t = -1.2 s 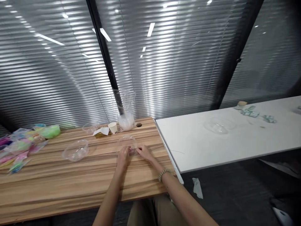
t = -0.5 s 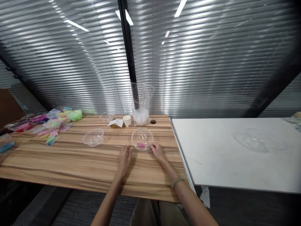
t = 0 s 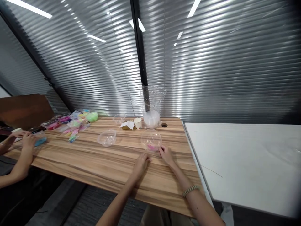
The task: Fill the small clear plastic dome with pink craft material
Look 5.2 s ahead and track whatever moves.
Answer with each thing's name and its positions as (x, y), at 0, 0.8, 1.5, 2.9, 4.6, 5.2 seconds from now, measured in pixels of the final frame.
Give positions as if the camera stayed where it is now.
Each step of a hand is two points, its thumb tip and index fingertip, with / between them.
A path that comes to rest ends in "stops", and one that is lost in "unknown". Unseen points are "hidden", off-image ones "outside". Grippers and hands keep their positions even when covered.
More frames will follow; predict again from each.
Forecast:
clear plastic bowl with pink contents: (151, 141) (158, 139) (155, 139) (153, 140) stops
pink craft material: (152, 148) (158, 147) (159, 146) (156, 146) hidden (155, 146)
left hand: (148, 159)/(149, 161) (149, 140)/(151, 140) (158, 144)/(160, 142) (155, 142)/(157, 142) unknown
right hand: (159, 146)/(160, 153) (165, 144)/(165, 150) (162, 145)/(162, 149) (163, 147)/(164, 152) (161, 147)/(161, 152) (161, 148)/(160, 152)

